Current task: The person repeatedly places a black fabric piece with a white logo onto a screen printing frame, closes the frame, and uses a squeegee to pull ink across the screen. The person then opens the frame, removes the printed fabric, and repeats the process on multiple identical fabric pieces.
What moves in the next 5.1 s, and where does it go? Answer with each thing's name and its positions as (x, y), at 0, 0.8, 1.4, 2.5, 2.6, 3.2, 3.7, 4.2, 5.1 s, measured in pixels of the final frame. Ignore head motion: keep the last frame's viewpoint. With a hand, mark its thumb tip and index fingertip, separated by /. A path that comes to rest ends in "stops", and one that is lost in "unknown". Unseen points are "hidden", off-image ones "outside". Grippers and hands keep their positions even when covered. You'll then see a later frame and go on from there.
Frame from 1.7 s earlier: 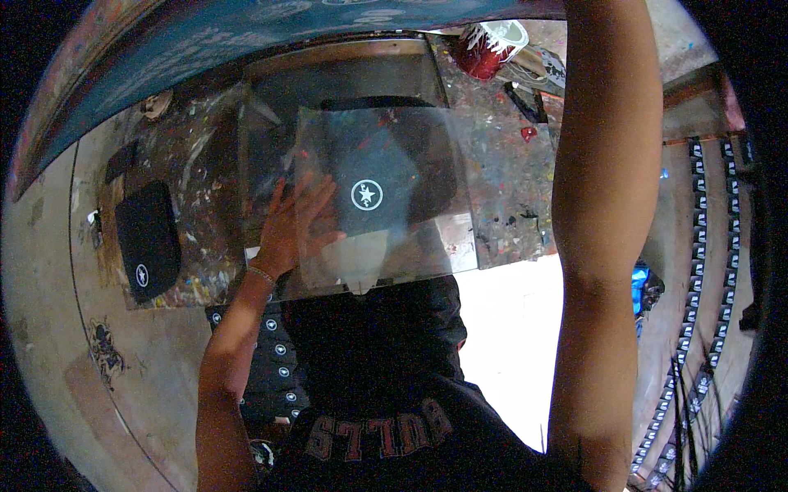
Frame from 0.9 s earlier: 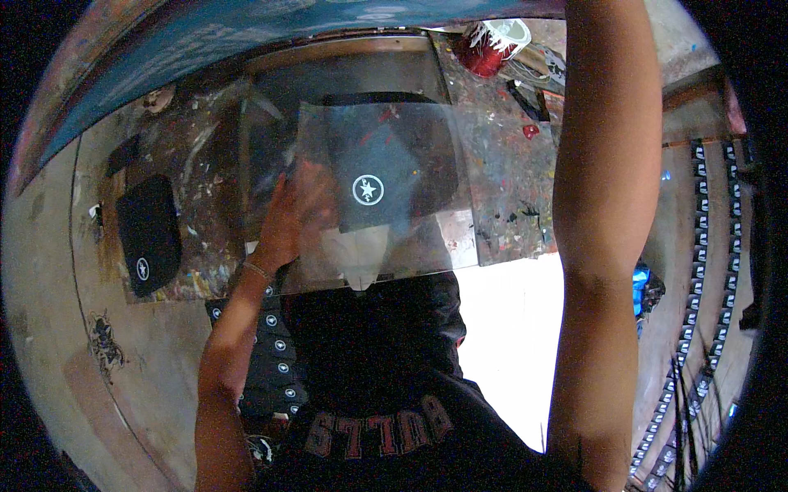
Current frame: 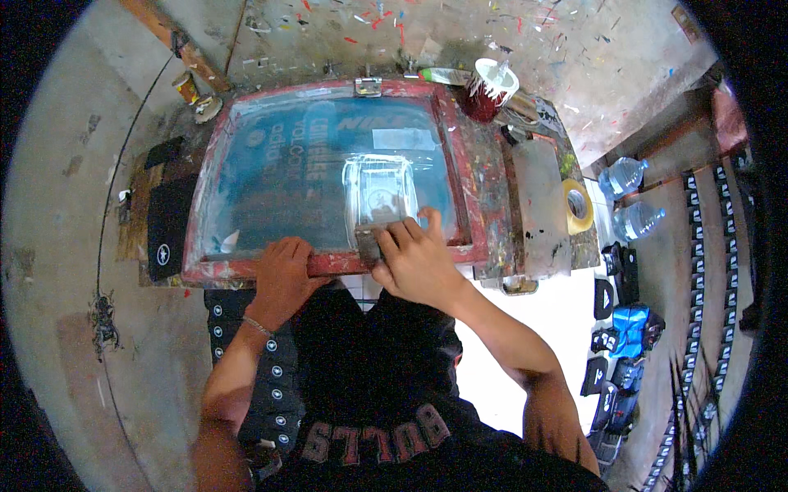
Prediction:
red screen printing frame with blue mesh: (335, 178) (333, 182) (333, 184) (334, 84) (327, 72) (336, 50) (288, 58) (314, 53) (332, 47)
small squeegee: (377, 240) (373, 180) (373, 189) (377, 28) hidden hidden hidden hidden hidden
black fabric piece with white logo: (392, 171) (392, 171) (392, 171) (392, 171) (392, 171) (370, 202) (322, 229) (308, 238) (260, 378)
left hand: (326, 278)/(309, 253) (324, 286)/(313, 265) (324, 292)/(313, 267) (409, 243)/(399, 220) (442, 253)/(428, 221) (389, 287)/(371, 252) (325, 292)/(309, 264) (312, 302)/(308, 308) (288, 411)/(281, 408)
right hand: (376, 259)/(383, 231) (392, 189)/(386, 180) (394, 204)/(388, 189) (340, 25)/(415, 47) (344, 15)/(421, 41) outside/(415, 1) outside outside outside

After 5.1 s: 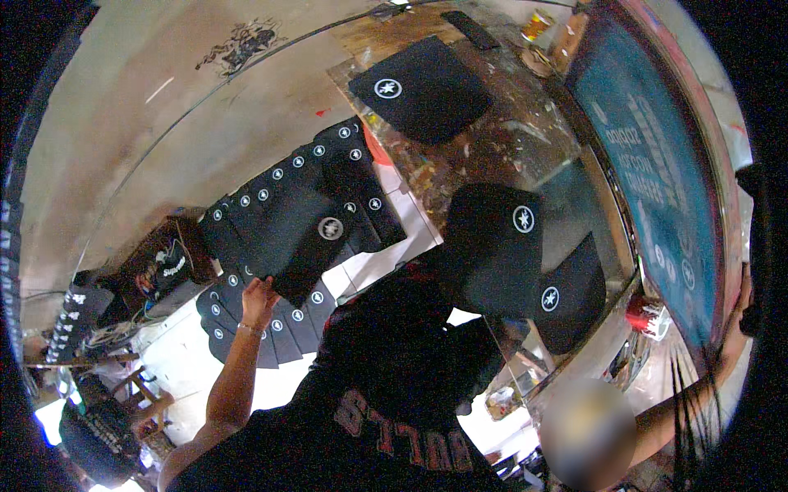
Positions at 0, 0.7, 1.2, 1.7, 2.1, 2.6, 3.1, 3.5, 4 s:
red screen printing frame with blue mesh: (653, 184) (676, 193) (658, 178) (683, 207) (704, 283) (697, 277) (705, 294) (710, 294) (704, 276)
black fabric piece with white logo: (295, 244) (313, 188) (312, 179) hidden hidden hidden hidden hidden hidden
black fabric piece with white logo: (492, 250) (492, 250) (492, 250) (500, 242) (571, 276) (575, 280) (591, 310) (602, 314) (646, 347)
left hand: (281, 288)/(277, 278) (331, 222)/(323, 220) (337, 240)/(333, 240) (444, 300)/(478, 287) (559, 312)/(571, 283) (538, 315)/(559, 295) (552, 338)/(574, 314) (548, 333)/(574, 313) (545, 386)/(561, 373)

